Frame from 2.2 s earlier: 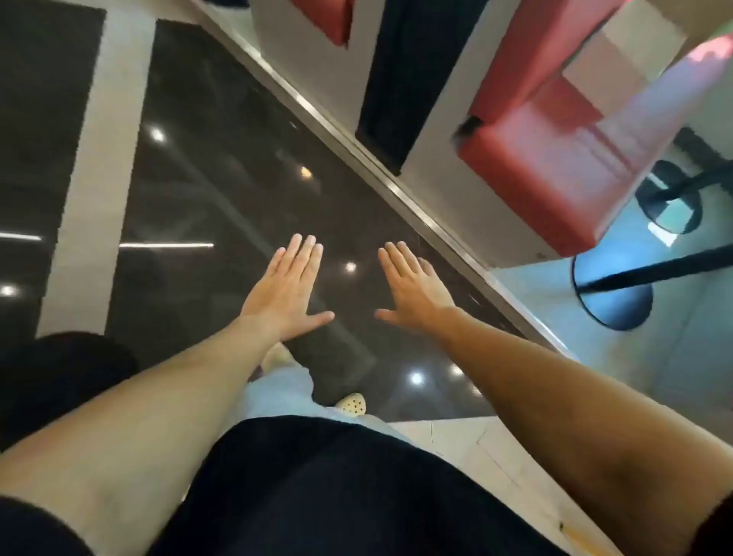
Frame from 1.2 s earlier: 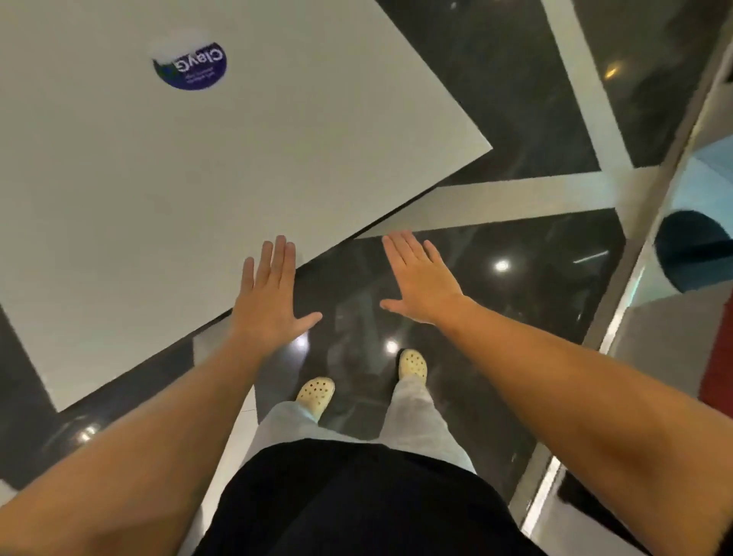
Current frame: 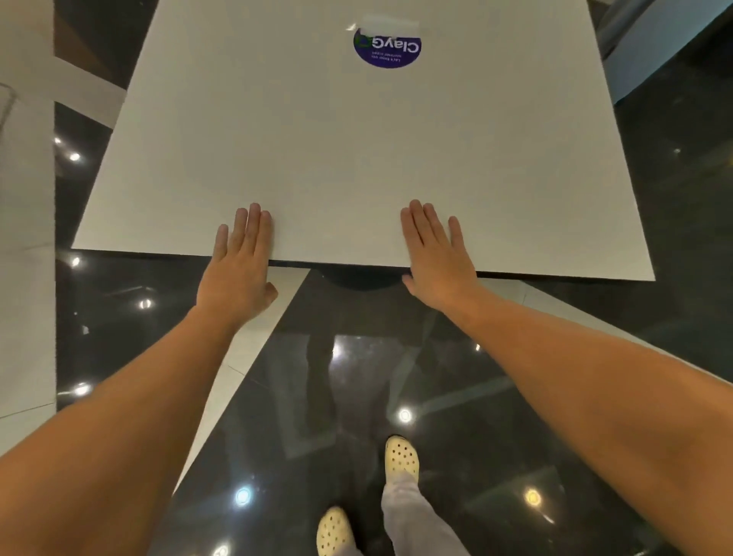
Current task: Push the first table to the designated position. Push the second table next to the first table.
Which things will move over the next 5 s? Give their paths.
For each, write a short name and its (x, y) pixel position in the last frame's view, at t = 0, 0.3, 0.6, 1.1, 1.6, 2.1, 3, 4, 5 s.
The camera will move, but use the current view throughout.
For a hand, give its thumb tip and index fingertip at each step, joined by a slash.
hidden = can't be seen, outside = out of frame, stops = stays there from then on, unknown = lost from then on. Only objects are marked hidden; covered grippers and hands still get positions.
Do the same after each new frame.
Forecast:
white square table with purple sticker: (380, 75) (382, 73) (387, 72) (414, 69) (418, 53) (398, 11) (385, 4) (360, 20) (360, 20)
left hand: (270, 284)/(263, 212) (252, 269)/(250, 200) (270, 268)/(264, 202) (367, 273)/(344, 211) (386, 268)/(365, 209) (387, 187)/(360, 137) (380, 168)/(356, 108) (613, 69)/outside outside
right hand: (408, 271)/(408, 210) (414, 266)/(409, 208) (427, 261)/(425, 204) (502, 249)/(491, 189) (524, 231)/(510, 177) (500, 163)/(488, 105) (492, 140)/(479, 80) (656, 78)/(676, 23) outside

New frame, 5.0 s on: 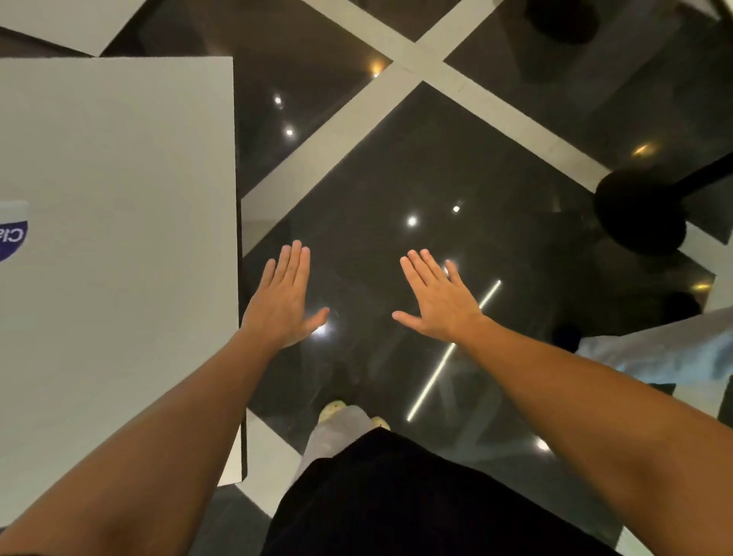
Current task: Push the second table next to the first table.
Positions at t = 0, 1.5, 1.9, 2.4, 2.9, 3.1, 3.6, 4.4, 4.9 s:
white square table with purple sticker: (69, 21) (69, 21) (69, 21) (69, 21) (69, 21) (69, 21) (69, 21) (55, 39) (52, 38)
left hand: (331, 304)/(305, 246) outside outside outside outside outside outside outside outside
right hand: (393, 311)/(407, 256) outside outside outside outside outside outside outside outside

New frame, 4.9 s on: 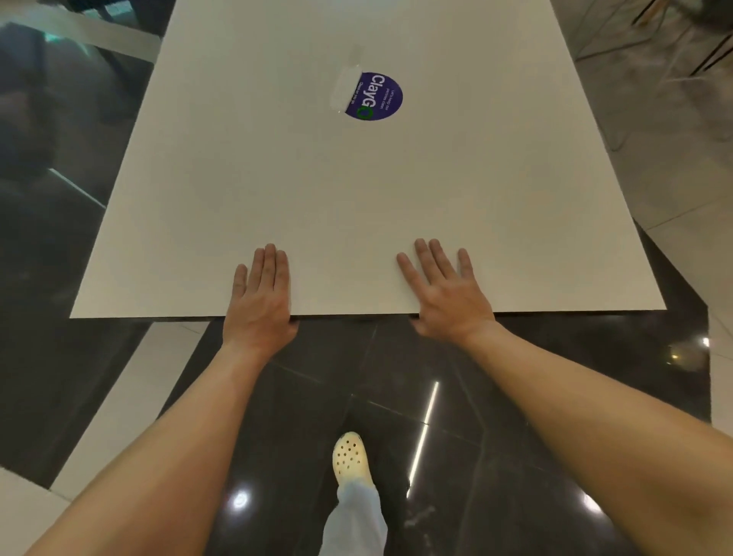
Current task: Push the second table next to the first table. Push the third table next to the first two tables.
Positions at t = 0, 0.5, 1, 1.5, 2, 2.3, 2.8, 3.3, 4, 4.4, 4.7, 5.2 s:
white square table with purple sticker: (369, 105) (384, 100) (382, 99) (386, 88) (377, 72) (370, 66) (364, 56) (363, 61) (380, 80) stops
left hand: (292, 323)/(276, 258) (359, 314)/(340, 255) (378, 316)/(360, 254) (423, 305)/(398, 246) (424, 275)/(403, 221) (419, 261)/(399, 207) (413, 244)/(392, 193) (422, 235)/(398, 174) (402, 266)/(337, 201) (260, 280)/(194, 229) (130, 267)/(60, 212) (9, 192)/outside
right hand: (407, 316)/(401, 252) (480, 303)/(465, 241) (503, 293)/(482, 233) (537, 266)/(513, 208) (536, 227)/(508, 177) (531, 215)/(502, 166) (515, 191)/(489, 145) (514, 195)/(488, 141) (471, 228)/(457, 160) (325, 242)/(317, 184) (194, 236)/(200, 180) (75, 173)/(84, 129)

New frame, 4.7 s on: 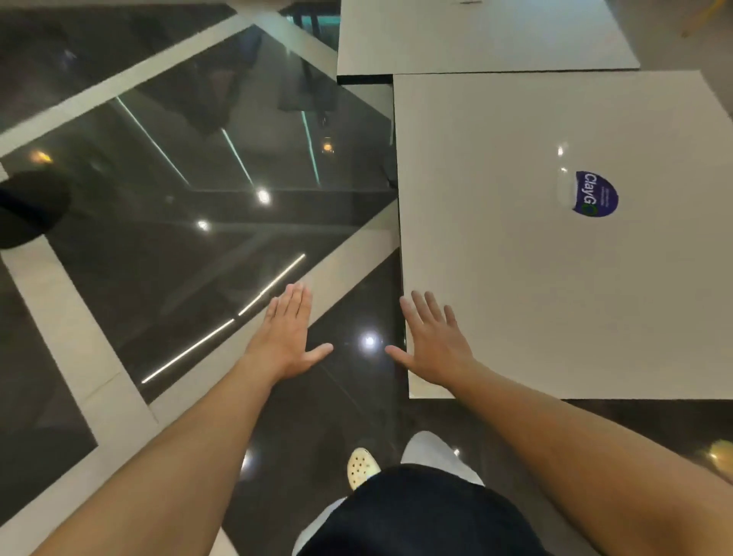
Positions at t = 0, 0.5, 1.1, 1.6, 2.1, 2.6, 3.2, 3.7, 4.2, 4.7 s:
white square table with purple sticker: (481, 32) (481, 32) (481, 32) (481, 32) (481, 32) (478, 27) (487, 18) (505, 8) outside outside
left hand: (332, 341)/(303, 282) (265, 238)/(244, 186) (245, 94)/(253, 54) (295, 26)/outside (337, 2)/outside (342, 4)/outside (356, 4)/outside (373, 6)/outside (377, 6)/outside (371, 24)/outside
right hand: (386, 340)/(404, 292) (309, 238)/(324, 202) (279, 117)/(310, 104) (307, 43)/(337, 28) (342, 38)/(366, 12) (349, 38)/(369, 6) (360, 43)/(386, 17) (385, 42)/(411, 23) (378, 40)/(407, 16) (375, 43)/(403, 44)

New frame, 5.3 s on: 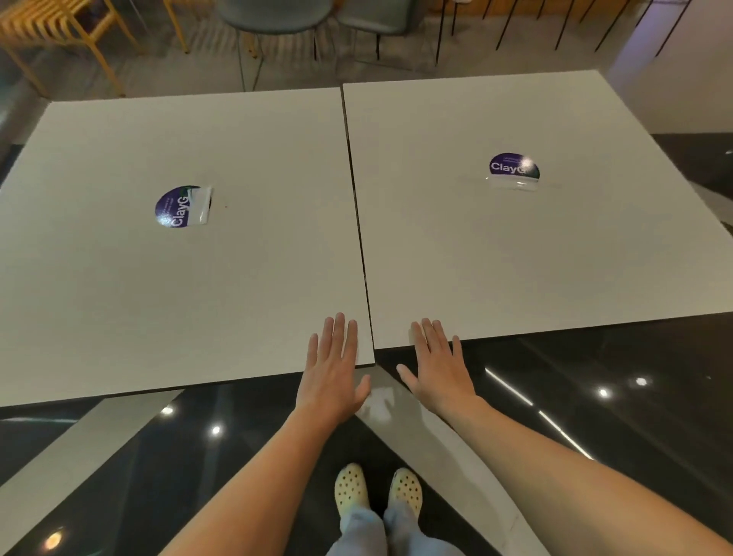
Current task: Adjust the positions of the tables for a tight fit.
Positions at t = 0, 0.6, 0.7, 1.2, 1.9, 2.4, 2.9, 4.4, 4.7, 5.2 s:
left hand: (367, 370)/(346, 318) (283, 348)/(287, 350) (286, 351)/(291, 348) (300, 351)/(305, 346) (303, 351)/(303, 348) (297, 357)/(299, 354) (299, 350)/(300, 349) (312, 339)/(314, 345) (311, 343)/(316, 345) (308, 347)/(309, 351)
right hand: (399, 359)/(417, 318) (465, 316)/(451, 322) (459, 314)/(444, 317) (447, 313)/(447, 316) (452, 332)/(455, 336) (441, 319)/(449, 325) (443, 323)/(448, 330) (449, 329)/(452, 336) (448, 327)/(453, 334) (443, 325)/(449, 330)

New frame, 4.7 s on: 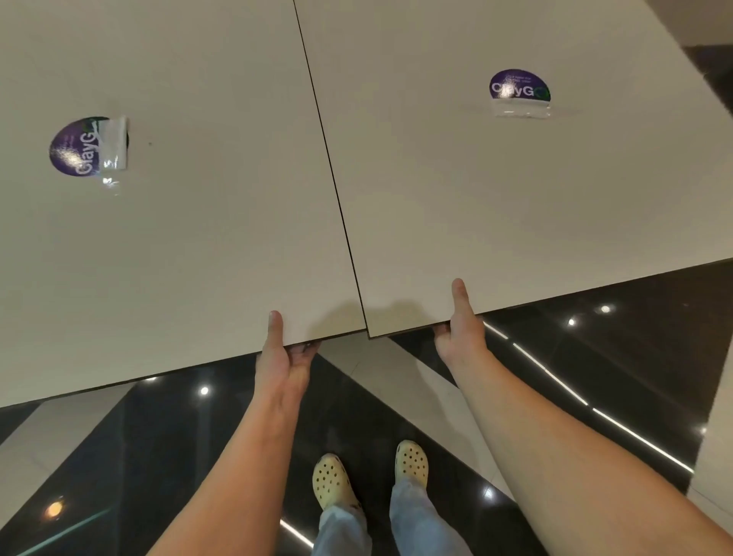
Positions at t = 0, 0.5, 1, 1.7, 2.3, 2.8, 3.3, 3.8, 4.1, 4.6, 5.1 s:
left hand: (283, 313)/(290, 314) (279, 319)/(282, 322) (280, 318)/(283, 321) (281, 310)/(284, 321) (280, 314)/(285, 321) (282, 312)/(285, 322) (281, 312)/(284, 322) (282, 313)/(284, 323) (282, 312)/(288, 321) (282, 312)/(286, 323) (280, 327)/(301, 371)
right hand: (448, 282)/(452, 288) (443, 279)/(448, 284) (441, 280)/(447, 284) (443, 283)/(448, 291) (441, 289)/(440, 293) (435, 296)/(435, 293) (435, 295)/(435, 294) (423, 302)/(419, 302) (424, 306)/(420, 303) (426, 303)/(412, 306) (411, 305)/(387, 356)

